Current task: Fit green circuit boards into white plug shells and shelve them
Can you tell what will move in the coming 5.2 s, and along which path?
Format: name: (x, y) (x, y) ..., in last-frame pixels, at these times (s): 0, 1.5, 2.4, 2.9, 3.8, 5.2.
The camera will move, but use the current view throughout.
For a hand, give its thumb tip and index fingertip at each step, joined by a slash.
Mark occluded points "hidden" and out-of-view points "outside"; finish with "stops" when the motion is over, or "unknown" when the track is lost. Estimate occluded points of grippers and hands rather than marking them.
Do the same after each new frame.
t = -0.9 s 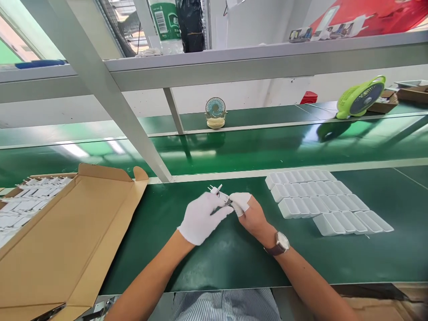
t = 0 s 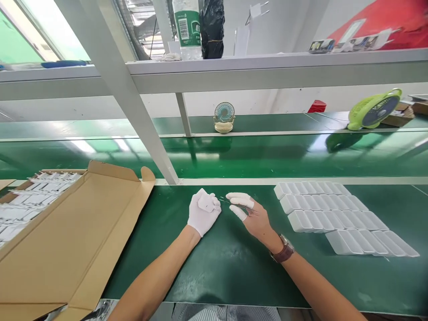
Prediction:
white plug charger with prongs: (206, 203) (210, 212) (210, 211) (207, 209) (209, 212) (203, 207)
black tweezers: (237, 203) (227, 221) (227, 217) (236, 212) (227, 221) (242, 201)
left hand: (204, 190)/(211, 196) (211, 202)/(213, 204) (211, 200)/(213, 203) (206, 196)/(205, 204) (208, 199)/(208, 203) (200, 196)/(202, 203)
right hand: (233, 208)/(230, 201) (222, 224)/(215, 219) (221, 221)/(214, 216) (227, 216)/(224, 208) (221, 223)/(215, 218) (234, 204)/(231, 196)

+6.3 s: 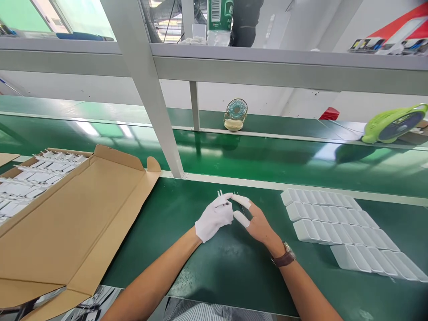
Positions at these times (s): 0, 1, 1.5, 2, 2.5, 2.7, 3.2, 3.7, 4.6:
white plug charger with prongs: (223, 200) (211, 193) (206, 206) (211, 208) (214, 211) (214, 211) (214, 211) (213, 213) (213, 216)
black tweezers: (239, 200) (248, 206) (238, 214) (237, 217) (236, 223) (235, 224) (235, 225) (235, 225) (234, 228)
left hand: (230, 215)/(231, 195) (209, 198)/(216, 190) (204, 192)/(205, 197) (208, 194)/(213, 201) (210, 197)/(214, 205) stops
right hand: (236, 213)/(233, 198) (246, 205)/(236, 199) (234, 217)/(234, 213) (230, 221)/(227, 215) (228, 225)/(221, 218) (227, 226)/(221, 218) (227, 227)/(221, 220) (228, 227)/(221, 220) (226, 227)/(217, 221)

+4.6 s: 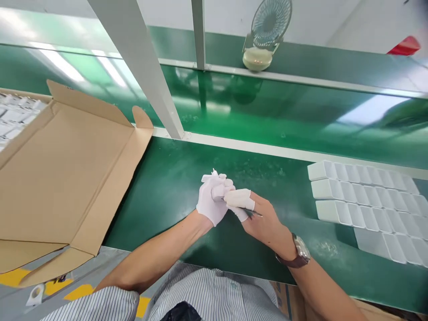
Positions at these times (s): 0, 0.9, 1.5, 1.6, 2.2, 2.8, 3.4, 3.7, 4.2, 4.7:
black tweezers: (247, 210) (255, 199) (253, 204) (253, 205) (252, 204) (251, 208) (252, 217) (252, 220) (249, 216) (248, 215)
left hand: (224, 181)/(219, 181) (213, 168)/(219, 180) (212, 168)/(218, 183) (211, 168)/(218, 182) (214, 169)/(218, 184) (210, 167)/(229, 177) (210, 166)/(230, 176) (211, 166)/(229, 177) (212, 167)/(222, 178) (212, 167)/(224, 177)
right hand: (236, 206)/(225, 201) (243, 199)/(243, 193) (239, 203)/(239, 198) (239, 203)/(238, 198) (239, 203)/(239, 200) (238, 210)/(239, 203) (239, 213)/(238, 212) (239, 215)/(236, 213) (238, 211)/(232, 208) (237, 211)/(230, 208)

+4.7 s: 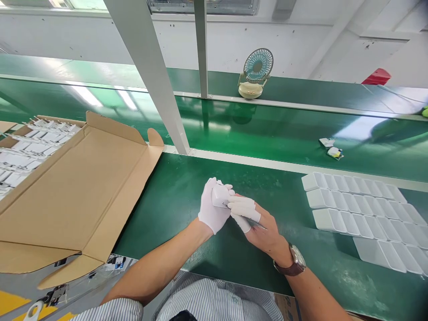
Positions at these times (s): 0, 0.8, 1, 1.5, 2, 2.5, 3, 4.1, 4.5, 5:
white plug charger with prongs: (220, 195) (206, 167) (209, 184) (218, 210) (223, 212) (288, 210) (314, 210) (297, 96) stops
black tweezers: (247, 218) (245, 212) (245, 215) (249, 199) (256, 191) (267, 193) (269, 190) (260, 180) (252, 179) (246, 201)
green circuit board with wired plug cap: (334, 152) (334, 152) (334, 152) (334, 152) (334, 152) (334, 152) (334, 152) (334, 152) (252, 127) (292, 185)
left hand: (216, 178)/(225, 187) (217, 184)/(217, 190) (216, 183)/(220, 188) (215, 179)/(227, 185) (215, 172)/(229, 190) (241, 166)/(251, 186) (247, 170)/(251, 189) (218, 142)/(212, 136) (240, 138)/(236, 128) (259, 173)/(258, 163)
right hand: (238, 216)/(231, 212) (232, 213)/(224, 208) (233, 213)/(225, 207) (237, 201)/(231, 189) (242, 193)/(244, 176) (254, 203)/(259, 182) (255, 207)/(258, 186) (254, 193)/(255, 181) (260, 194)/(252, 190) (267, 190)/(259, 188)

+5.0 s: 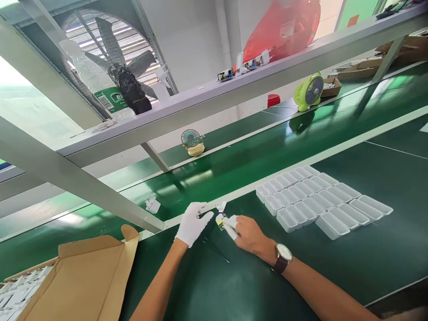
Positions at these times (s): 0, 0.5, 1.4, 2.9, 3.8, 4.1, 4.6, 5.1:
black tweezers: (218, 250) (174, 255) (151, 254) (145, 262) stops
green circuit board with wired plug cap: (221, 221) (219, 230) (211, 234) hidden (207, 238) (201, 238) (204, 244) (205, 249)
white plug shell: (284, 220) (284, 220) (284, 220) (245, 204) (182, 232) stops
left hand: (214, 218)/(212, 209) (180, 257)/(184, 256) (161, 260)/(166, 257) (246, 216)/(246, 219) (225, 231)/(222, 228) (223, 233)/(218, 233) (227, 240)/(220, 221) (192, 238)/(174, 221)
right hand: (229, 228)/(226, 229) (228, 233)/(219, 224) (234, 225)/(222, 215) unknown

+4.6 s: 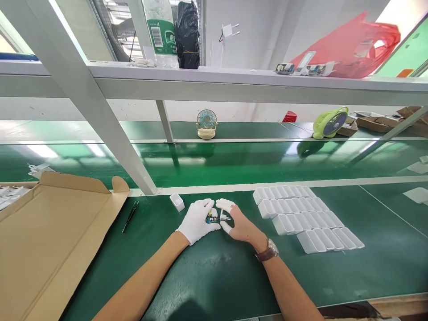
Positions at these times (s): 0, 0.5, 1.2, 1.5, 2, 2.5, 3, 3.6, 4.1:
green circuit board with wired plug cap: (213, 217) (212, 216) (210, 211) (207, 217) (205, 220) stops
white plug shell: (177, 202) (177, 202) (194, 219) (197, 219) (197, 222) stops
left hand: (217, 222)/(215, 204) (184, 210)/(170, 189) (194, 228)/(198, 207) (196, 229)/(200, 207) (197, 230)/(203, 209) stops
right hand: (225, 222)/(218, 205) (217, 222)/(212, 205) (217, 219)/(213, 201) (215, 226)/(211, 211) (213, 228)/(208, 210) stops

